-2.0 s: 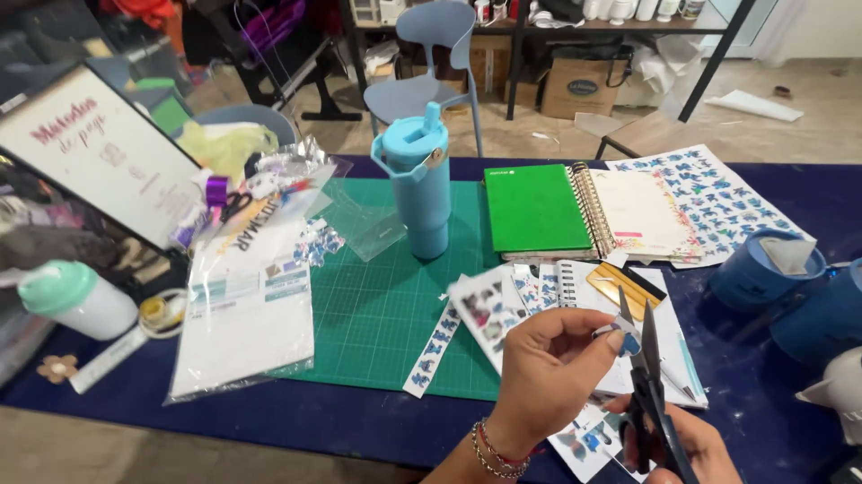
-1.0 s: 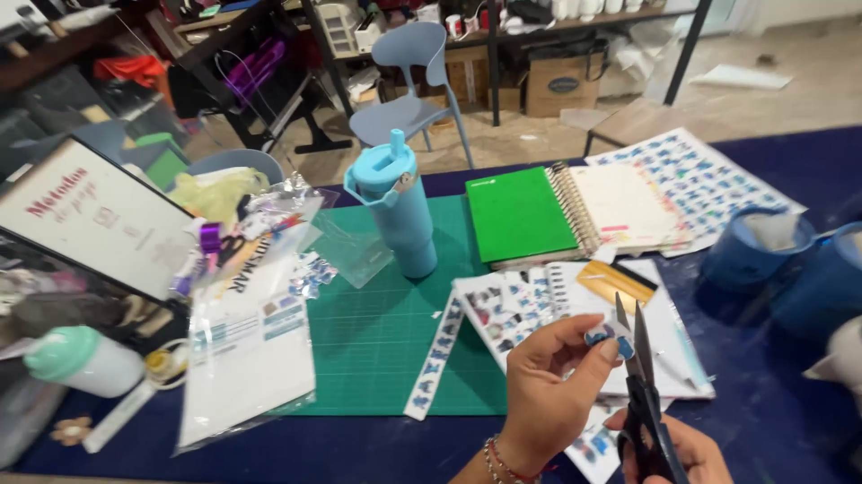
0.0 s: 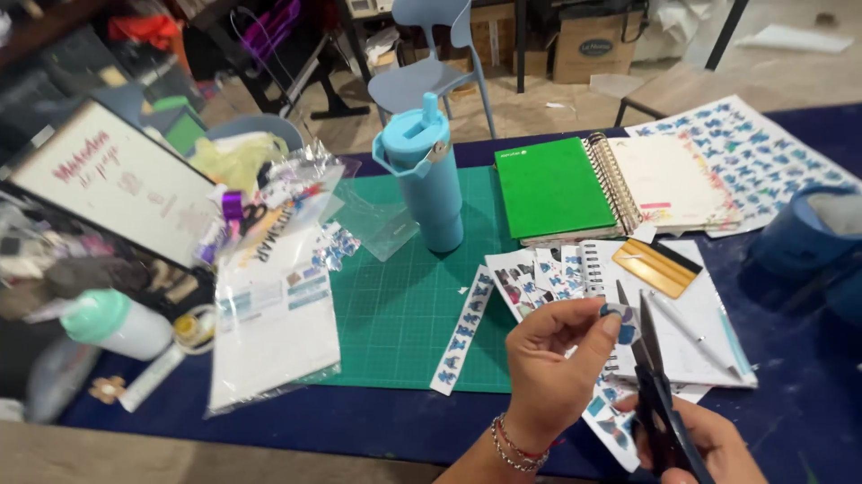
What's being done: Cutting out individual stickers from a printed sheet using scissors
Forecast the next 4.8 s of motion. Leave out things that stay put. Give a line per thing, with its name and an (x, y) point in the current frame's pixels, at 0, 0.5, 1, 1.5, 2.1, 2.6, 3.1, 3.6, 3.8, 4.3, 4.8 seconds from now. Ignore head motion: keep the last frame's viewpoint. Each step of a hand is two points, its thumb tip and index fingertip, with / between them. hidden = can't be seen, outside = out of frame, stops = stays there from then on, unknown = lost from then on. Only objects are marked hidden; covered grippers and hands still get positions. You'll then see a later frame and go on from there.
large dark-handled scissors: (653, 383) (650, 382) (651, 369) (638, 378) (616, 381) (652, 369) (637, 371) (650, 375) (650, 377) (651, 377) (656, 372)
small blue cartoon sticker: (622, 323) (619, 325) (608, 323) (612, 323) (602, 336) (622, 324) (612, 317) (611, 309) (617, 320) (625, 330) (620, 320)
left hand: (612, 321)/(601, 306) (611, 321)/(605, 306) (601, 322)/(597, 308) (610, 328)/(602, 313) (593, 335)/(584, 320) (614, 324)/(606, 309) (605, 318)/(605, 299) (608, 320)/(613, 290) (614, 326)/(612, 309) (626, 333)/(614, 321) (625, 326)/(611, 315)
right hand: (671, 473)/(617, 410) (666, 467)/(619, 412) (674, 450)/(626, 401) (654, 455)/(606, 398) (620, 457)/(582, 404) (653, 438)/(618, 408) (630, 439)/(609, 409) (662, 451)/(618, 405) (653, 424)/(610, 399) (653, 406)/(613, 397) (664, 411)/(621, 391)

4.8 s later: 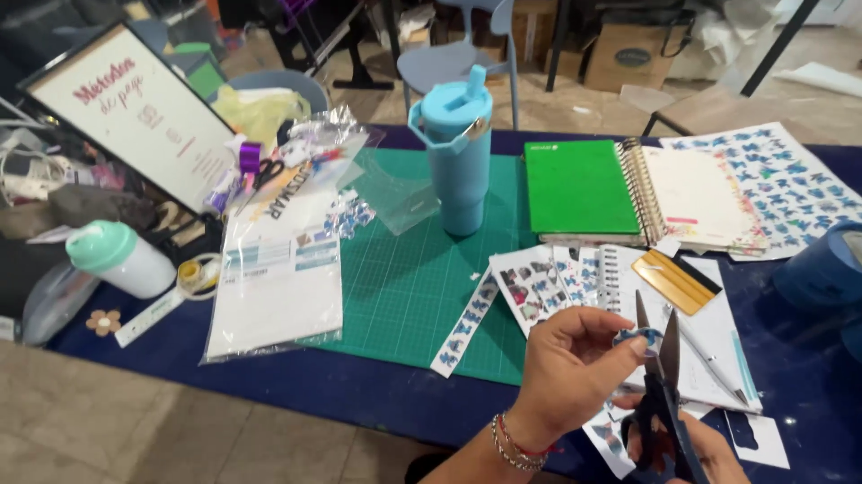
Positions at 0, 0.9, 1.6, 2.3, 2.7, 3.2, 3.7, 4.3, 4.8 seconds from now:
large dark-handled scissors: (659, 395) (664, 411) (666, 396) (665, 403) (670, 400) (664, 410) (682, 418) (698, 431) (694, 434)
small blue cartoon sticker: (640, 339) (637, 345) (653, 344) (657, 355) (667, 366) (671, 389) (685, 400) (707, 414) (695, 413)
left hand: (644, 345)/(631, 332) (649, 353)/(644, 338) (656, 354)/(644, 340) (658, 364)/(646, 353) (670, 375)/(654, 365) (664, 376)/(660, 373) (681, 383)/(669, 388) (697, 397)/(684, 405) (684, 396)/(671, 403)
right hand: (662, 434)/(619, 408) (669, 481)/(631, 427) (665, 448)/(626, 421) (658, 438)/(628, 423) (664, 436)/(629, 422) (665, 437)/(621, 420) outside/(636, 423) outside/(651, 440) outside/(667, 455)

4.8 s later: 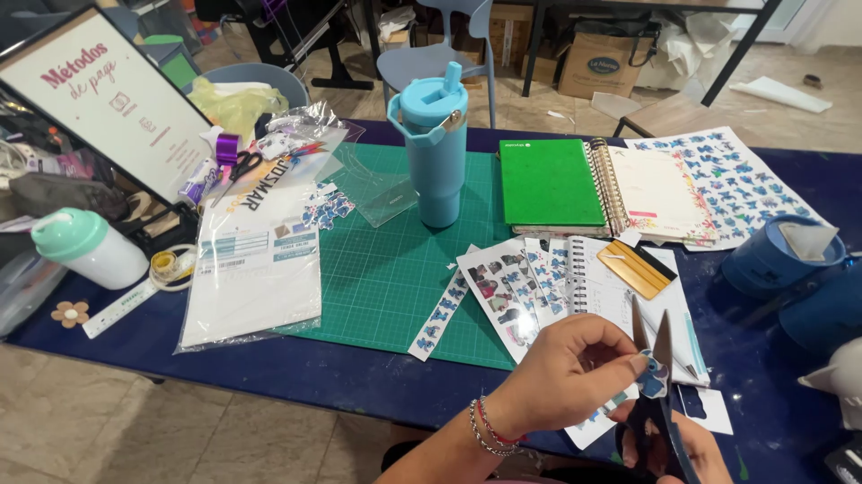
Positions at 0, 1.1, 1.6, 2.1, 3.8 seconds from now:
large dark-handled scissors: (652, 401) hidden hidden (678, 368) (713, 442)
small blue cartoon sticker: (651, 376) (493, 281) (323, 202) hidden hidden
strip of blue cartoon stickers: (545, 280) (545, 280) (545, 280) hidden (441, 238)
left hand: (642, 361)/(630, 369) (481, 283)/(480, 272) (322, 204)/(323, 198) (505, 294)/(502, 258) (370, 306)/(365, 295)

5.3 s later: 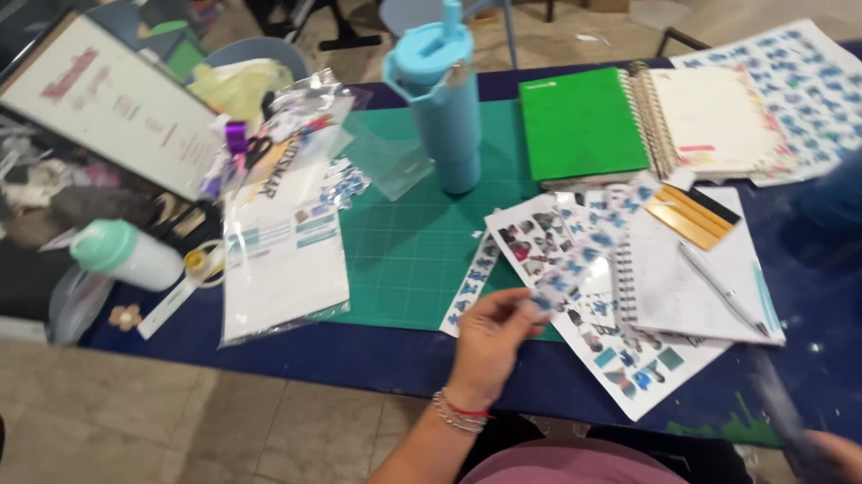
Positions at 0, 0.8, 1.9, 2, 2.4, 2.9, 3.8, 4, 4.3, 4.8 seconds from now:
large dark-handled scissors: (783, 410) (655, 410) (698, 449) (700, 450) (698, 449) (698, 420) (652, 263) (630, 270) (669, 264) (739, 240)
strip of blue cartoon stickers: (593, 246) (686, 301) (649, 297) (648, 313) (668, 329) (658, 267) (606, 228) (593, 218) (571, 202) (571, 202)
small blue cartoon sticker: hidden hidden hidden hidden hidden hidden (580, 217) (589, 221) (592, 239) (633, 269)
left hand: (534, 310)/(533, 296) (589, 362)/(589, 345) (592, 405)/(619, 357) (594, 413)/(625, 365) (601, 422)/(634, 379) (598, 374)/(632, 330) (575, 219)/(572, 204) (583, 216)/(578, 206) (596, 237)/(590, 217) (625, 267)/(627, 262)
right hand: (773, 479)/(765, 423) (665, 470)/(640, 447) outside outside outside (744, 482)/(714, 478) (663, 312)/(628, 290) (622, 329)/(601, 298) (635, 320)/(628, 284) (660, 284)/(675, 255)

